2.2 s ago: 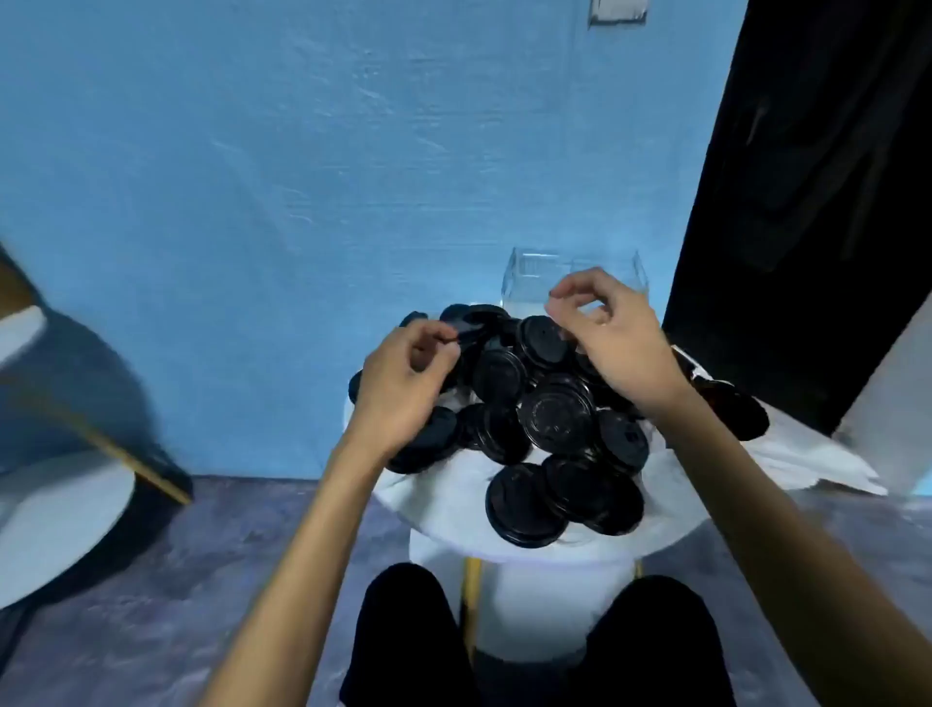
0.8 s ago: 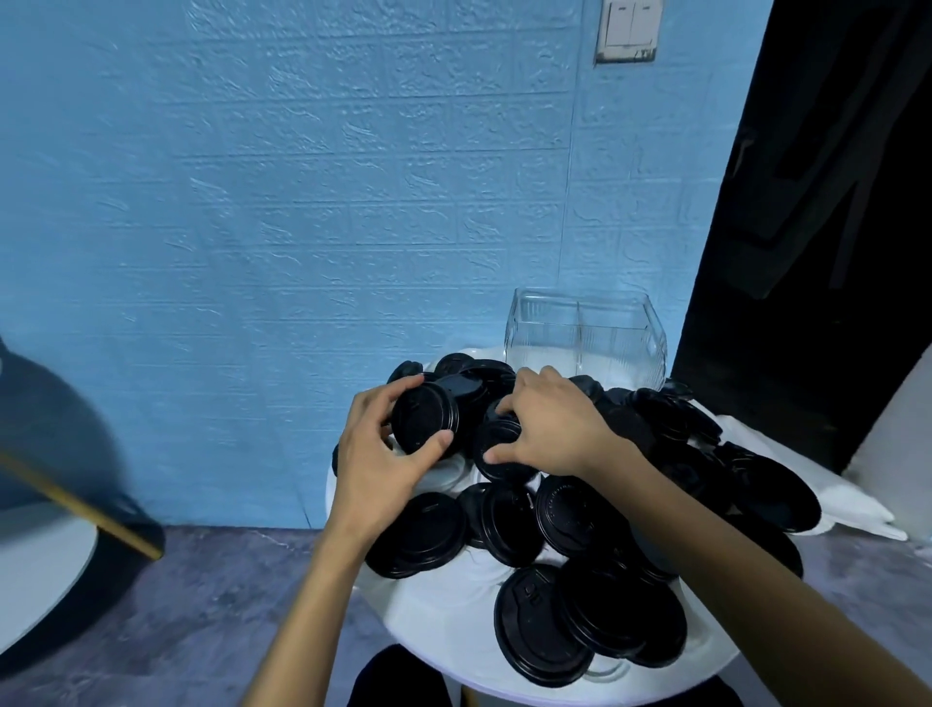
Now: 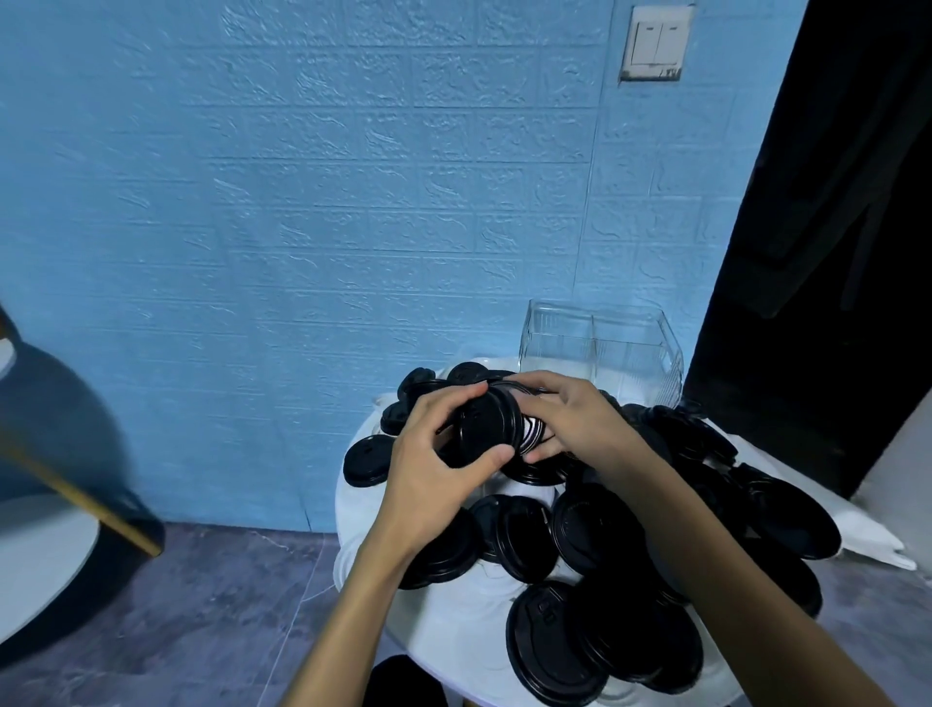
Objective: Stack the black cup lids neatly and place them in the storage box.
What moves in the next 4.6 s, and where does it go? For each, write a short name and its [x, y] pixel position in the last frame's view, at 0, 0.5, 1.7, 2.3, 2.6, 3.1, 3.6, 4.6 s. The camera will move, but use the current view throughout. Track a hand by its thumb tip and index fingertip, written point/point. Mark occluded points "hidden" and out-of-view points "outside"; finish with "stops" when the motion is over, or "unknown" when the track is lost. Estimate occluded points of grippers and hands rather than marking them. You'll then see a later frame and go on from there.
stack of black cup lids: [485, 424] [511, 422] [498, 440] [520, 435] [515, 433] [513, 432] [520, 439] [500, 425]
black cup lid: hidden hidden [564, 415] [524, 426] [515, 426] hidden hidden hidden
black cup lid: hidden hidden hidden hidden hidden [637, 443] [561, 410] hidden
left hand: [508, 446]/[486, 383] [560, 442]/[536, 368] [535, 467]/[516, 397] [584, 486]/[521, 378] [563, 461]/[538, 399] [568, 460]/[532, 398] [585, 465]/[546, 406] [547, 449]/[509, 401]
right hand: [505, 392]/[499, 385] [515, 397]/[501, 381] [542, 443]/[565, 390] [508, 471]/[497, 404] [535, 449]/[541, 380] [615, 480]/[628, 413] [557, 448]/[561, 391] [596, 403]/[615, 374]

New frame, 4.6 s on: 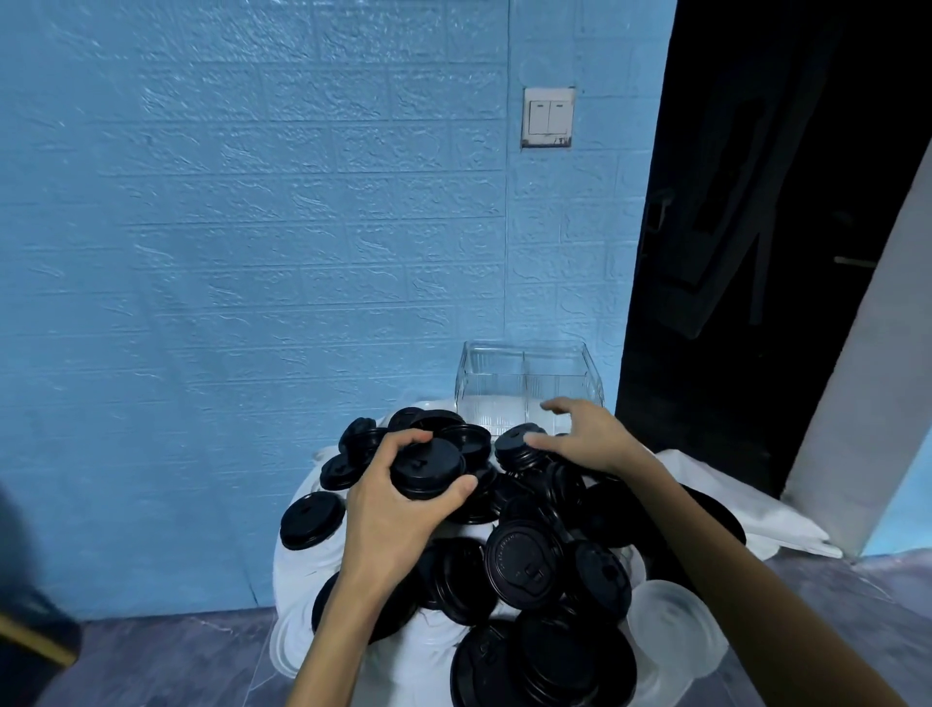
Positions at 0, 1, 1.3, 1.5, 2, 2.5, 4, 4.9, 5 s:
stack of black cup lids: [428, 469] [435, 462] [432, 472] [424, 468] [429, 464] [438, 461] [452, 463] stops
black cup lid: [520, 443] [436, 451] [432, 462] hidden hidden hidden hidden hidden hidden
black cup lid: hidden hidden hidden [521, 450] [521, 441] [441, 446] hidden hidden hidden
black cup lid: hidden hidden hidden hidden hidden hidden [489, 422] [462, 455] hidden
left hand: [474, 488]/[435, 445] [475, 490]/[421, 406] [483, 487]/[438, 442] [473, 491]/[431, 446] [482, 484]/[434, 433] [480, 482]/[428, 414] [500, 484]/[453, 419] [498, 493]/[457, 427] [500, 486]/[452, 428]
right hand: [523, 438]/[541, 407] [443, 484]/[439, 426] [444, 474]/[435, 436] [506, 440]/[516, 402] [506, 462]/[525, 423] [436, 473]/[441, 419] [482, 455]/[487, 400] [452, 475]/[452, 423] [480, 426]/[482, 396]

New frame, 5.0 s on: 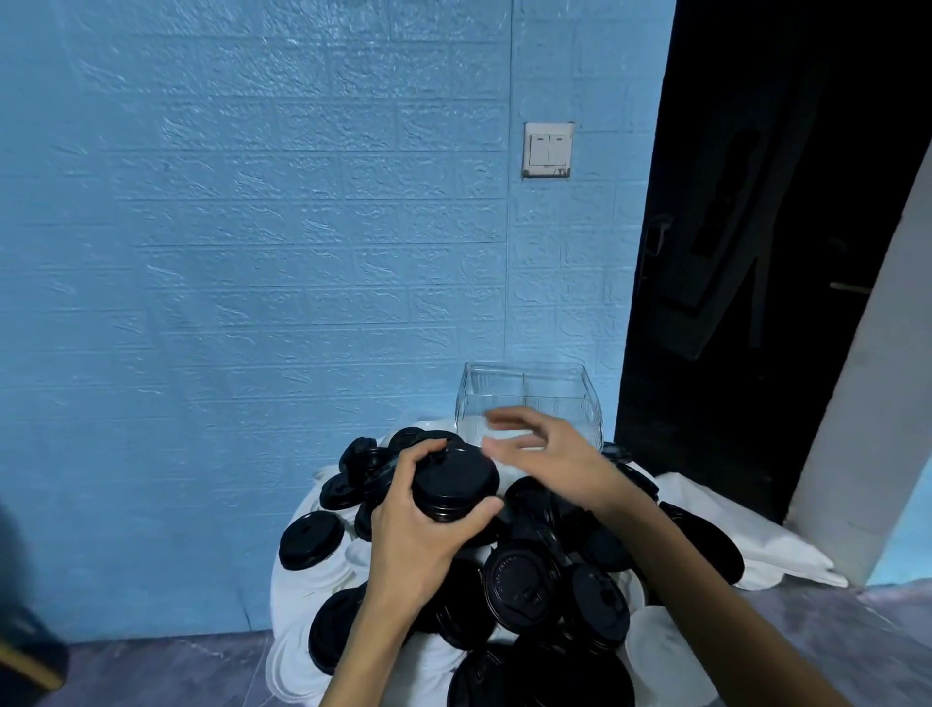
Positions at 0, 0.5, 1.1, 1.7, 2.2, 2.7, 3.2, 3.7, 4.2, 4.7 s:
stack of black cup lids: [454, 484] [450, 481] [457, 483] [460, 484] [450, 485] [461, 488] [469, 490] [476, 493] [464, 475] [457, 467]
black cup lid: hidden [567, 469] [497, 431] [462, 469] hidden hidden hidden hidden hidden hidden
black cup lid: hidden hidden [600, 541] [600, 541] [600, 541] [599, 538] [590, 486] [486, 421] [463, 450] [454, 449]
left hand: [499, 508]/[452, 449] [495, 508]/[446, 446] [500, 509]/[454, 446] [500, 515]/[454, 439] [497, 512]/[449, 451] [506, 517]/[459, 451] [512, 521]/[466, 451] [521, 524]/[470, 444] [511, 501]/[449, 415] [510, 490]/[447, 431]
right hand: [480, 447]/[482, 418] [548, 477]/[571, 465] [488, 454]/[495, 416] [453, 502]/[455, 436] [561, 485]/[557, 453] [575, 567]/[576, 506] [564, 492]/[571, 444] [502, 400]/[506, 391] [483, 459]/[460, 438] [476, 456]/[451, 430]

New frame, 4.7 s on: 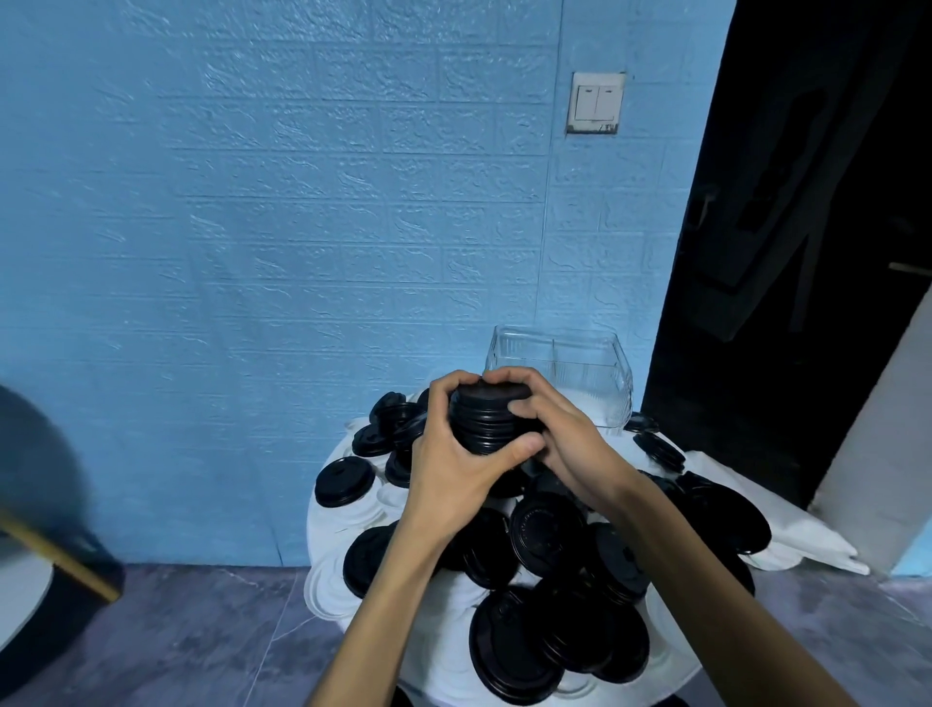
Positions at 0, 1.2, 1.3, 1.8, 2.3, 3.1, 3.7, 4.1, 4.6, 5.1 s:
stack of black cup lids: [491, 417] [432, 415] [431, 415] [443, 416] [459, 417] [459, 411] [462, 413] [453, 403] [420, 410] [418, 415]
black cup lid: hidden [492, 444] [495, 443] [510, 359] [475, 369] [463, 375] [469, 384] [453, 388] hidden hidden
left hand: [542, 441]/[482, 382] [469, 429]/[422, 387] [469, 429]/[422, 387] [480, 431]/[433, 388] [496, 439]/[446, 381] [499, 433]/[431, 351] [500, 435]/[445, 362] [504, 421]/[450, 365] [460, 424]/[410, 376] [462, 430]/[412, 379]
right hand: [510, 408]/[485, 382] [467, 457]/[488, 440] [476, 441]/[494, 435] [513, 384]/[524, 377] [503, 364]/[486, 359] [469, 339]/[459, 374] [454, 398]/[445, 374] [436, 399]/[433, 362] [471, 431]/[484, 416] [478, 456]/[495, 424]

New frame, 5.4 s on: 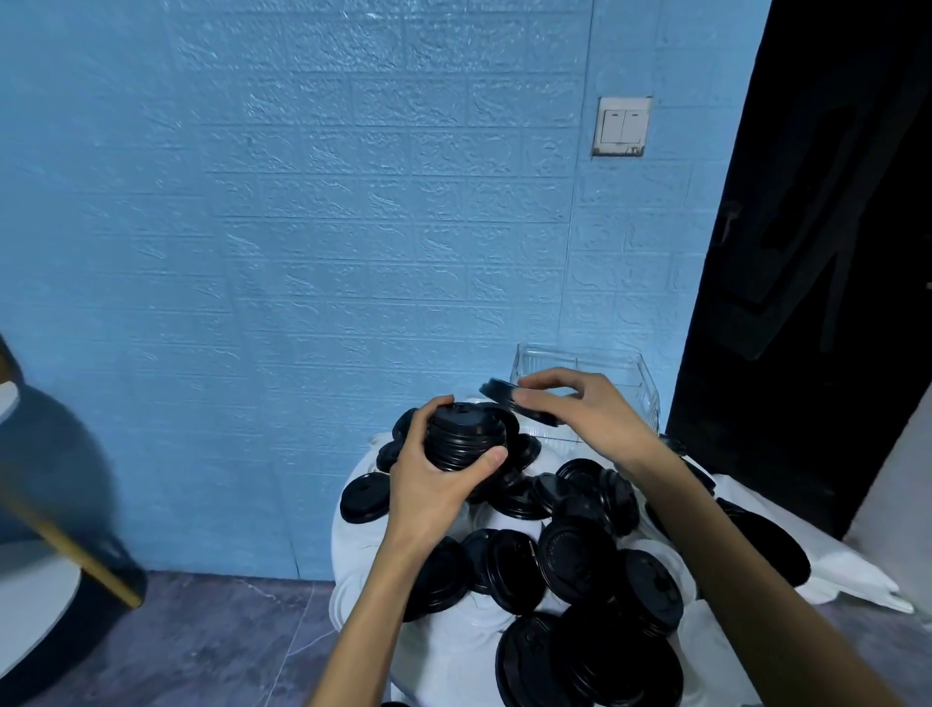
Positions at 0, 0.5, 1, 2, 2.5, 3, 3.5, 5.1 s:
stack of black cup lids: [466, 437] [479, 435] [491, 434] [535, 383] [557, 310] [603, 319] [604, 385] [597, 417]
black cup lid: [520, 401] [489, 407] [494, 412] hidden hidden hidden hidden hidden
left hand: [505, 455]/[460, 401] [521, 451]/[472, 397] [539, 453]/[471, 381] [529, 353]/[529, 342] [553, 276]/[543, 264] [604, 279]/[601, 276] [609, 344]/[596, 344] [619, 392]/[598, 371]
right hand: [512, 394]/[517, 385] [490, 412]/[486, 394] [490, 421]/[476, 400] [554, 344]/[542, 331] [572, 267]/[568, 285] [618, 269]/[624, 275] [622, 334]/[620, 343] [607, 381]/[602, 387]

